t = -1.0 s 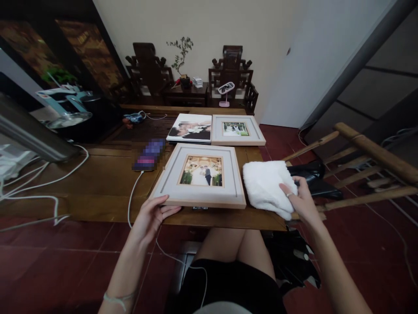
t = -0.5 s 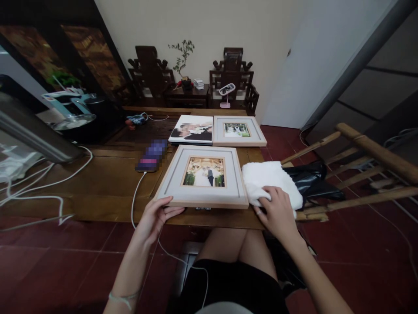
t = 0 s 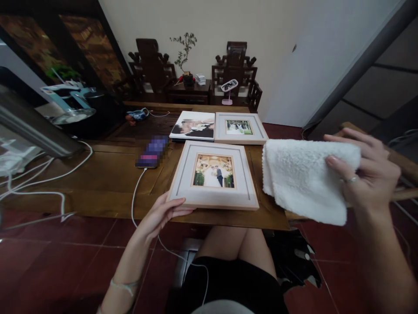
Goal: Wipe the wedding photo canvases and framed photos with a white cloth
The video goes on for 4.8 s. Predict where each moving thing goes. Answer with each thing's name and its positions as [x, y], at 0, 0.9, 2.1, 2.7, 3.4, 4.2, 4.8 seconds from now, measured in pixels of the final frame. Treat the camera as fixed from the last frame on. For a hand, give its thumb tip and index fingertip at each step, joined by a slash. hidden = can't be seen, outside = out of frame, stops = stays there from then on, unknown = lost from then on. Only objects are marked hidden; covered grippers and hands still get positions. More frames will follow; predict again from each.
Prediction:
white cloth: [308, 177] [264, 176] [230, 136] [243, 142] [263, 176] [266, 185] [228, 176]
left hand: [186, 200]/[187, 193] [192, 174]/[202, 161] [193, 170]/[202, 159] [192, 172]/[204, 162] [195, 167]/[203, 159] stops
right hand: [328, 157]/[325, 157] [263, 191]/[248, 190] [226, 151]/[216, 150] [236, 152]/[228, 153] [268, 194]/[248, 191] [265, 206]/[247, 201] [233, 191]/[214, 182]

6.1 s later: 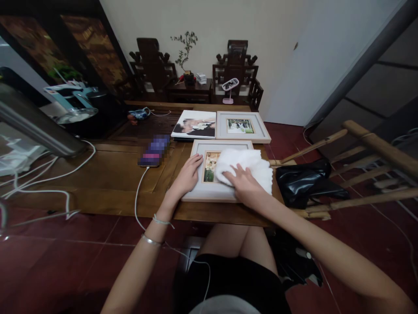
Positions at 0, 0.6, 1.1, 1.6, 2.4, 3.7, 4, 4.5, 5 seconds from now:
white cloth: [244, 169] [242, 162] [241, 167] [241, 153] [234, 142] [221, 145] [212, 139] [258, 140] [267, 166]
right hand: [241, 185]/[224, 174] [240, 175]/[224, 172] [243, 183]/[222, 174] [237, 167]/[223, 165] [236, 157]/[220, 147] [210, 152]/[207, 152] [204, 153]/[202, 152] [249, 149]/[242, 151] [262, 179]/[249, 178]

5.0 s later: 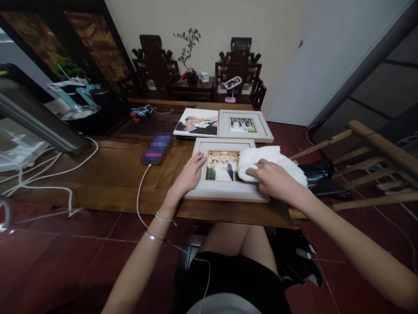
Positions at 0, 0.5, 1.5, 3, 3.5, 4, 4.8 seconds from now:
white cloth: [269, 166] [261, 145] [263, 150] [276, 180] [251, 141] [259, 184] [245, 143]
right hand: [265, 178]/[251, 177] [256, 158]/[247, 156] [255, 163]/[247, 161] [272, 197]/[255, 191] [245, 153]/[237, 148] [253, 200]/[241, 199] [238, 154]/[231, 154]

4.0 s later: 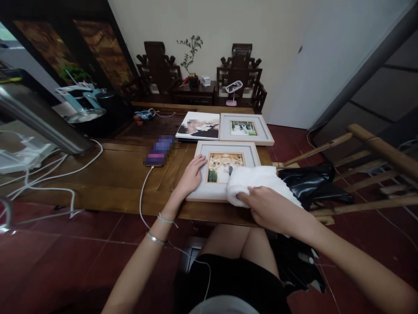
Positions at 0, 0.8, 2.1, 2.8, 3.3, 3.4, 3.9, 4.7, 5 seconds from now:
white cloth: [259, 186] [246, 145] [250, 165] [242, 146] [244, 165] [247, 175] [239, 152] [239, 180] [235, 154]
right hand: [254, 202]/[242, 201] [239, 157]/[232, 157] [242, 180]/[232, 179] [237, 158]/[227, 156] [237, 181]/[230, 183] [242, 192]/[233, 195] [233, 165]/[223, 164] [234, 197]/[223, 198] [227, 167]/[220, 167]

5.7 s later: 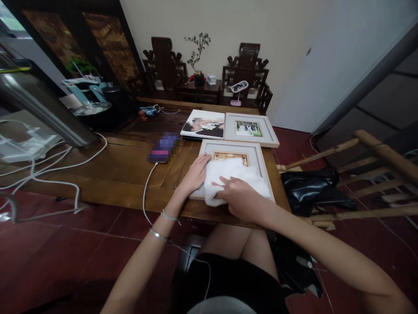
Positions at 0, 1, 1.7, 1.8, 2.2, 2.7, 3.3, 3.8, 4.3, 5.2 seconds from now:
white cloth: [233, 181] [223, 185] [242, 185] [231, 180] [272, 185] [271, 154] [238, 141] [274, 153] [282, 180] [268, 187]
left hand: [206, 164]/[213, 156] [202, 154]/[212, 155] [208, 165]/[214, 159] [206, 165]/[214, 159] [210, 166]/[214, 159] stops
right hand: [227, 197]/[220, 199] [208, 206]/[206, 207] [233, 202]/[227, 205] [225, 198]/[217, 200] [265, 205]/[253, 206] [264, 165]/[253, 161] [230, 151]/[224, 150] [261, 163]/[257, 166] [275, 190]/[262, 189] [262, 203]/[251, 207]

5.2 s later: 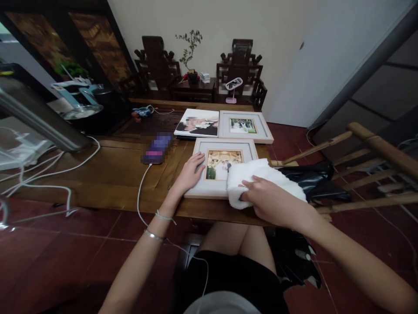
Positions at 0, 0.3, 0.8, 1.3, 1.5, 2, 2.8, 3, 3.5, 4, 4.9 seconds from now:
white cloth: [261, 183] [255, 156] [257, 152] [252, 172] [249, 152] [254, 169] [246, 144] [247, 159] [243, 166] [242, 149] [240, 145]
right hand: [256, 199]/[246, 203] [250, 171]/[240, 171] [249, 165]/[242, 167] [247, 188]/[236, 186] [243, 167]/[233, 162] [249, 184]/[240, 185] [238, 158]/[231, 154] [239, 174]/[232, 174] [238, 180]/[226, 178] [236, 165]/[226, 163] [233, 158]/[223, 153]

